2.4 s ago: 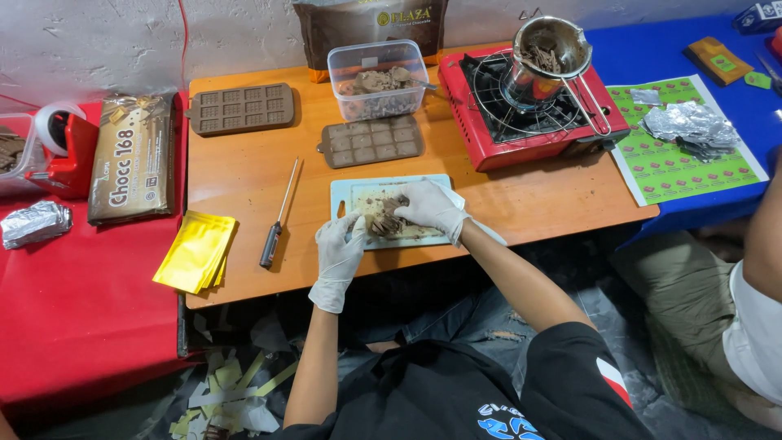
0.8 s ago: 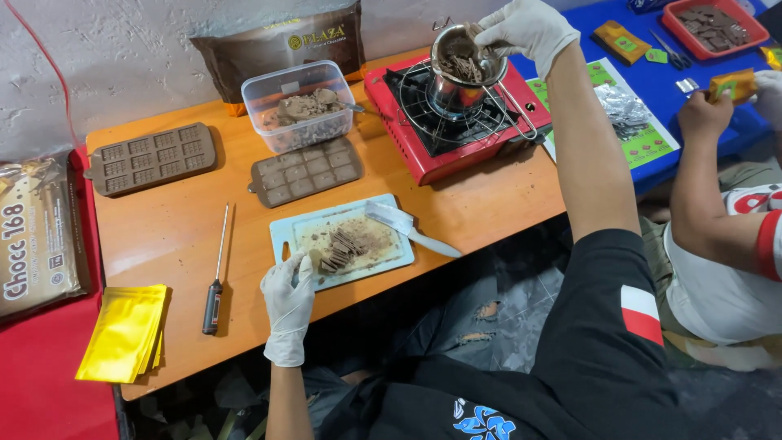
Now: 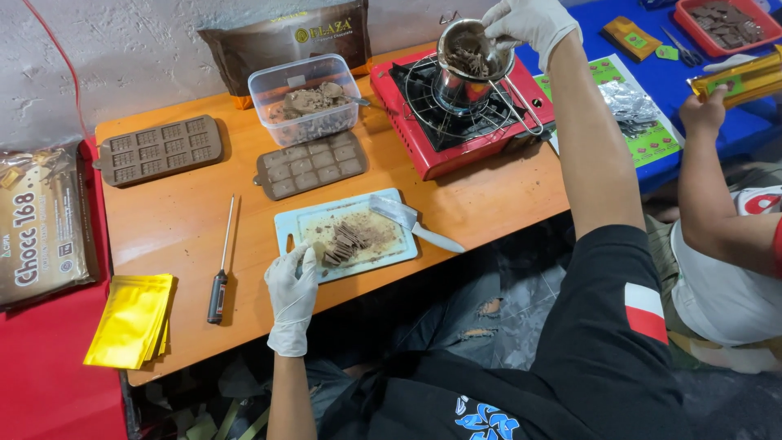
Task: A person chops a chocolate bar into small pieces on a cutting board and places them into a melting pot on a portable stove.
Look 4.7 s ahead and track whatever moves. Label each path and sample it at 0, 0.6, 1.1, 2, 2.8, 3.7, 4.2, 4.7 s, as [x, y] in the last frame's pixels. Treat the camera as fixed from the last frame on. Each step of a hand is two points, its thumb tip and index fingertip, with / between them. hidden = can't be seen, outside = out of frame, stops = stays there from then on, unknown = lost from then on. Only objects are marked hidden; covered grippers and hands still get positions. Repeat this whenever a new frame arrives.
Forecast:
bunch of chopped chocolate pieces: hidden hidden [346, 240] [341, 243] [349, 225] [468, 40] [483, 49] hidden
right hand: [490, 36]/[483, 27] [467, 34]/[467, 24] [346, 244]/[356, 226] [339, 256]/[348, 244] [347, 241]/[343, 228] [466, 51]/[460, 47] [493, 36]/[482, 22] [431, 67]/[429, 53]

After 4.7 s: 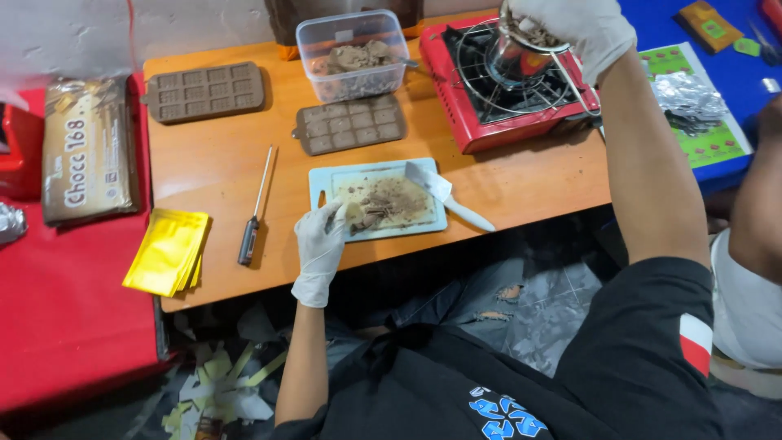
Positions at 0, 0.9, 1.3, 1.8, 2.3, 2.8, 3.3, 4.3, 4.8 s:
bunch of chopped chocolate pieces: [370, 213] [372, 208] [371, 211] [386, 196] [416, 172] [541, 9] outside [542, 31] hidden
right hand: [494, 26]/[494, 11] [369, 225]/[368, 197] [376, 219]/[374, 201] [381, 208]/[378, 197] [421, 177]/[417, 172] [545, 10]/[534, 11] [554, 2]/outside unknown

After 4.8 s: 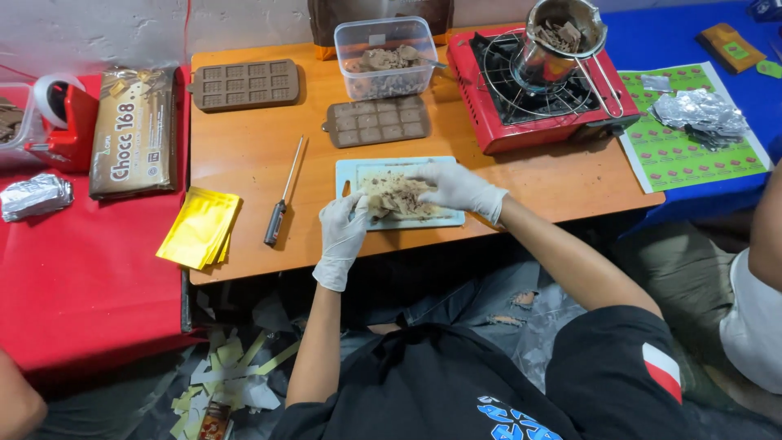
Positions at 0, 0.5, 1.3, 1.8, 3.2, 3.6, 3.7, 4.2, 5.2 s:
pinch of chopped chocolate pieces: hidden [395, 202] [429, 180] [527, 57] hidden hidden hidden hidden hidden
pinch of chopped chocolate pieces: hidden hidden hidden hidden [384, 212] [388, 210] [384, 209] [401, 202] [432, 166]
right hand: [421, 199]/[408, 176] [406, 212]/[384, 200] [422, 187]/[418, 177] [532, 44]/[524, 42] [414, 202]/[410, 182] [391, 216]/[393, 194] [388, 218]/[386, 195] [411, 209]/[399, 196] [431, 174]/[428, 162]

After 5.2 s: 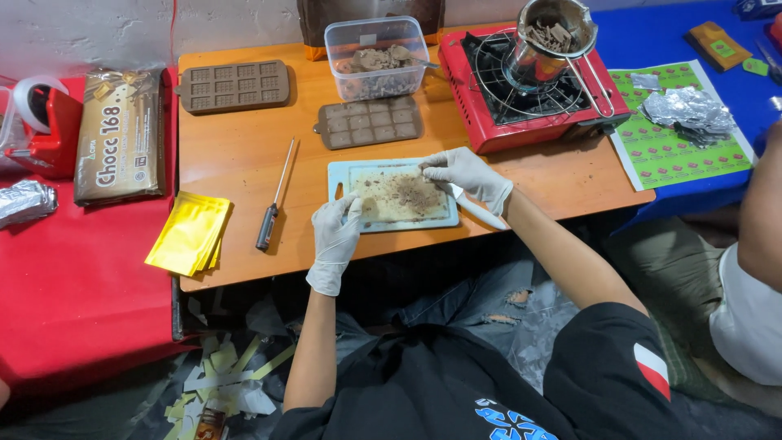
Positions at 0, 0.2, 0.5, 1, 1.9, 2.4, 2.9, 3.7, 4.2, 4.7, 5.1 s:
pinch of chopped chocolate pieces: [424, 170] [434, 158] [492, 75] [565, 16] hidden hidden hidden hidden hidden hidden hidden
chocolate crumbs: hidden hidden hidden hidden [410, 191] [410, 191] [387, 188] [406, 191] [402, 198] [411, 199] [412, 201]
right hand: [424, 178]/[420, 166] [436, 157]/[431, 146] [501, 65]/[491, 63] [566, 8]/outside outside [407, 140]/[397, 126] [386, 189]/[381, 183] [405, 188]/[399, 187] [401, 196]/[394, 196] [411, 193]/[400, 198] [420, 213]/[399, 193]

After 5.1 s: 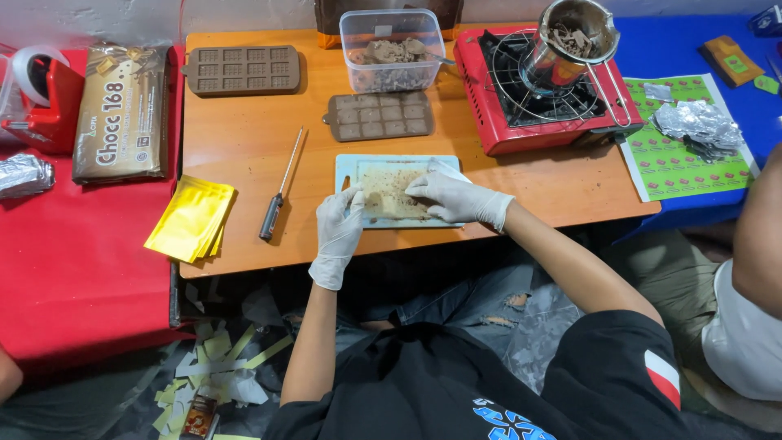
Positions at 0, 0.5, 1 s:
chocolate crumbs: [418, 200] [398, 207] [413, 197]
right hand: [425, 212]/[405, 191] [394, 221]/[387, 210] [410, 192]/[406, 189]

